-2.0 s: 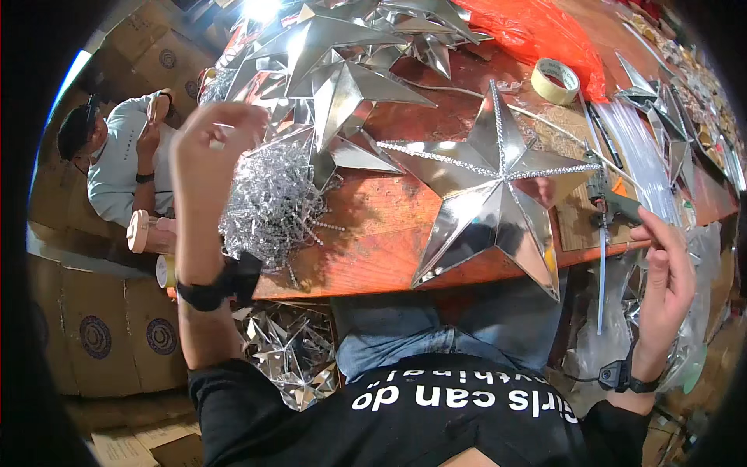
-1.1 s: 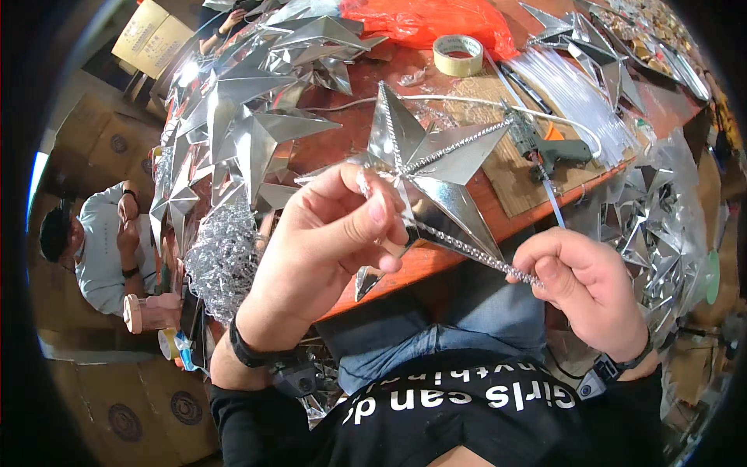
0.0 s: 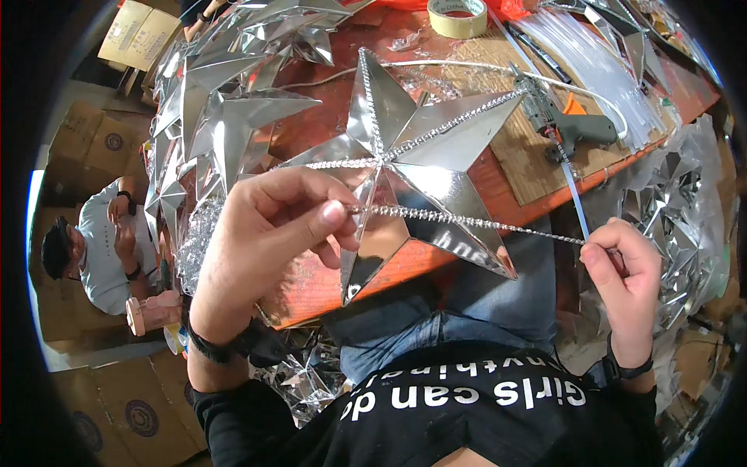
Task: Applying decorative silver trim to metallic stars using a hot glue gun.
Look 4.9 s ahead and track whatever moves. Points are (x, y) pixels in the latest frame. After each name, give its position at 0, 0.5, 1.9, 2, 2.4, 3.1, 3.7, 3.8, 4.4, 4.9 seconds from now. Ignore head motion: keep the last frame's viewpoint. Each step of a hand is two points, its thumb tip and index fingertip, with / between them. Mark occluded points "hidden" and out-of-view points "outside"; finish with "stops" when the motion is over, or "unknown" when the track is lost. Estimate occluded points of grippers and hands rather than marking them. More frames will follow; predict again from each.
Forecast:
silver metallic star: (382, 159) (382, 159) (382, 159) (382, 159) (382, 159) (354, 176) (360, 159) stops
dark green hot glue gun: (560, 121) (560, 121) (560, 121) (560, 121) (560, 121) (634, 63) (495, 207) (495, 210) (515, 282) (518, 332)
silver beaded trim strip: (465, 221) (482, 220) (452, 225) (448, 224) (403, 110) stops
left hand: (346, 208)/(351, 212) (373, 167)/(354, 173) (383, 160)/(362, 156) (383, 162)/(363, 162) (313, 213)/(298, 207) (369, 286)/(353, 295) (338, 270)/(342, 274) (339, 271)/(345, 272) (340, 268)/(346, 262) (343, 275)/(330, 286)
right hand: (587, 247)/(589, 258) (576, 279)/(587, 285) (530, 307)/(547, 306) (528, 299)/(543, 300) (596, 211)/(588, 193) (627, 89)/(621, 63) (494, 319)/(520, 180) (495, 322)/(522, 186) (502, 310)/(527, 245) (507, 337)/(534, 284)

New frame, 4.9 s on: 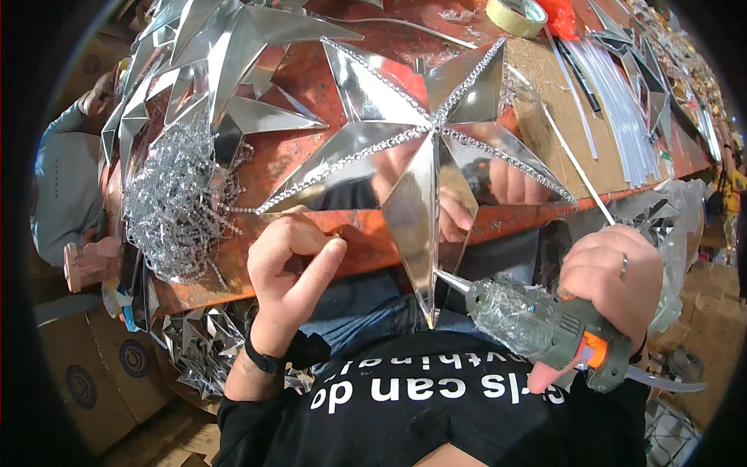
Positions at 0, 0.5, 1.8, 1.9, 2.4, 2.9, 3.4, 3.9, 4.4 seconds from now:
dark green hot glue gun: (551, 329) (548, 348) (577, 114) stops
silver beaded trim strip: hidden hidden (190, 192) (156, 196) (213, 184) (374, 172) (597, 194) (538, 164) (629, 225)
left hand: (339, 243)/(321, 255) (325, 221)/(333, 227) (189, 181)/(181, 175) (171, 176)/(165, 168) unknown
right hand: (532, 333)/(571, 285) (546, 343)/(565, 307) (659, 179)/(677, 125) (671, 194)/(691, 137) (686, 191)/(698, 87) unknown

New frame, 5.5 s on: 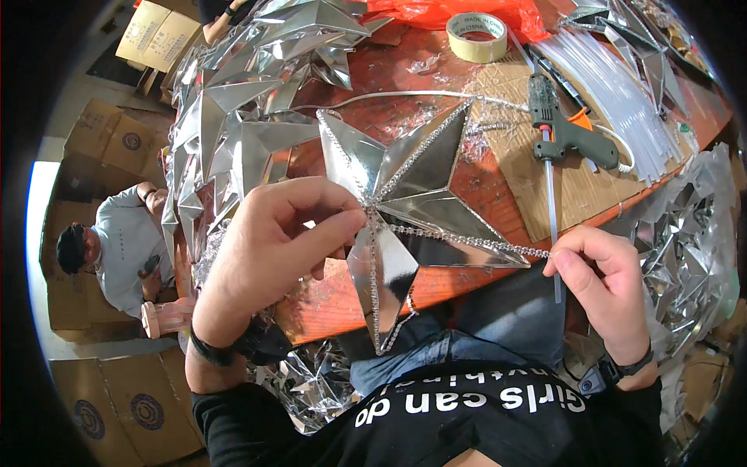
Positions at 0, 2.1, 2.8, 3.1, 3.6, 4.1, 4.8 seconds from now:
silver metallic star: (371, 205) (371, 205) (352, 206) (363, 200) (418, 41) (621, 30) (634, 32)
silver beaded trim strip: (461, 239) (416, 214) (416, 214) (416, 214) hidden hidden hidden
left hand: (361, 226)/(355, 230) (195, 182)/(199, 174) (193, 229)/(211, 244) (205, 220)/(209, 213) (179, 236)/(176, 226) (199, 235)/(198, 225) (214, 226)/(214, 199)
right hand: (561, 253)/(558, 263) (505, 254)/(519, 202) (473, 233)/(482, 198) (466, 239)/(465, 205) (542, 79)/(546, 52) (653, 37)/(655, 54) (692, 206)/(708, 217)

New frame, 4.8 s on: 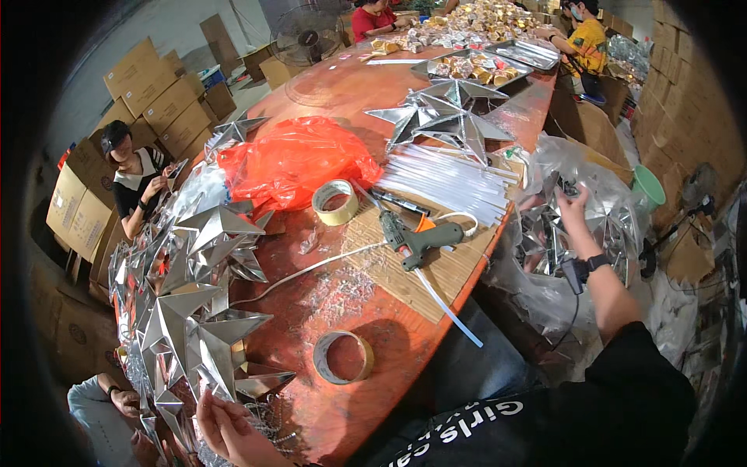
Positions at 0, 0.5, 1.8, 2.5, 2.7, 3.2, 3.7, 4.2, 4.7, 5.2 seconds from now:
silver metallic star: (568, 193) (558, 200) (312, 367) (322, 349) stops
dark green hot glue gun: (413, 241) (413, 241) (413, 241) (425, 220) (427, 207) (448, 153) (401, 333) (400, 329) (424, 360) (459, 384)
left hand: (209, 408)/(201, 388) (205, 404)/(195, 390) (200, 411)/(201, 401) (339, 416)/(332, 417) (376, 425)/(370, 418) (304, 439)/(309, 446) (227, 418)/(254, 412) (260, 409)/(267, 401) (262, 416)/(270, 424) (232, 400)/(238, 388)
right hand: (557, 191)/(576, 182) (561, 197)/(556, 196) (409, 390)/(384, 409) (450, 232)/(425, 211) (435, 221)/(426, 194) (441, 171)/(444, 170) (418, 380)/(392, 313) (415, 386)/(404, 312) (438, 398)/(409, 333) (454, 400)/(451, 351)

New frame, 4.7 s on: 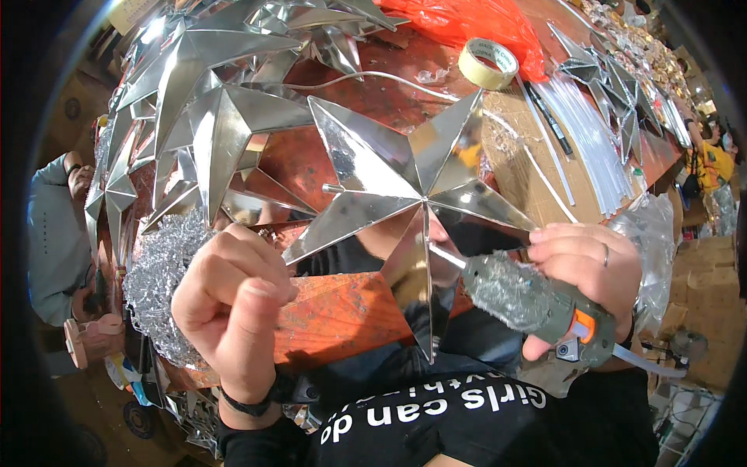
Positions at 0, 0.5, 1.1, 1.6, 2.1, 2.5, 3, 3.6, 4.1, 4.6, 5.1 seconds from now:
silver metallic star: (425, 200) (425, 200) (425, 200) (435, 201) (440, 211) (409, 222) stops
dark green hot glue gun: (546, 308) (539, 353) (531, 377) (580, 329) (555, 298) (549, 326) (543, 365) (530, 390) (625, 202) (559, 198) (559, 198)
left hand: (278, 285)/(273, 298) (222, 224)/(244, 204) (261, 221)/(263, 186) (367, 299)/(353, 292) (411, 367)/(415, 355) (372, 353)/(386, 343) (311, 316)/(336, 307) (237, 254)/(297, 264) (325, 240)/(318, 199) (159, 256)/(167, 257) (171, 244)/(159, 231)
right hand: (516, 356)/(552, 266) (515, 363)/(552, 310) (533, 358)/(542, 335) (543, 374)/(576, 293) (519, 373)/(566, 265) (522, 389)/(564, 290) (522, 415)/(562, 331) (520, 428)/(546, 355) (614, 218)/(624, 184) (608, 203)/(607, 174) (636, 231)/(629, 221)

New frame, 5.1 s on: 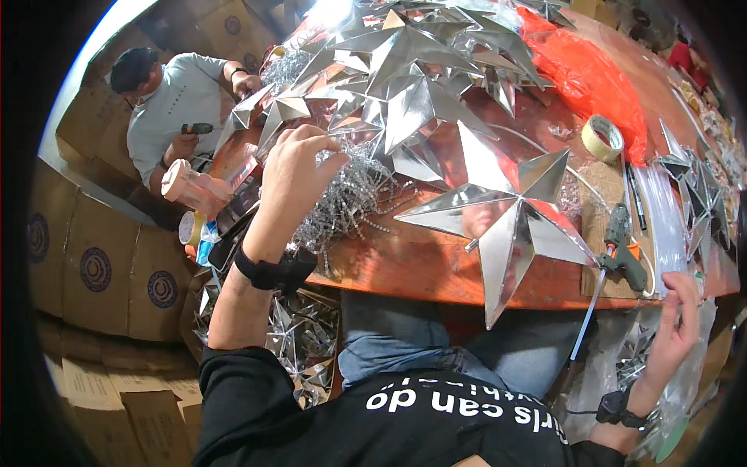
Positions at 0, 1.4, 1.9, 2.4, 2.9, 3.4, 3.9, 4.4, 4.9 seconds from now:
silver beaded trim strip: hidden outside outside (274, 41) outside (637, 333) (608, 321) (607, 300) (594, 300)
right hand: (673, 291)/(669, 283) (589, 336)/(612, 335) (568, 195)/(561, 75) (287, 73)/(300, 71) outside/(444, 29) (652, 338)/(631, 336) (622, 335)/(608, 332) (667, 301)/(645, 292) (608, 314)/(605, 311)

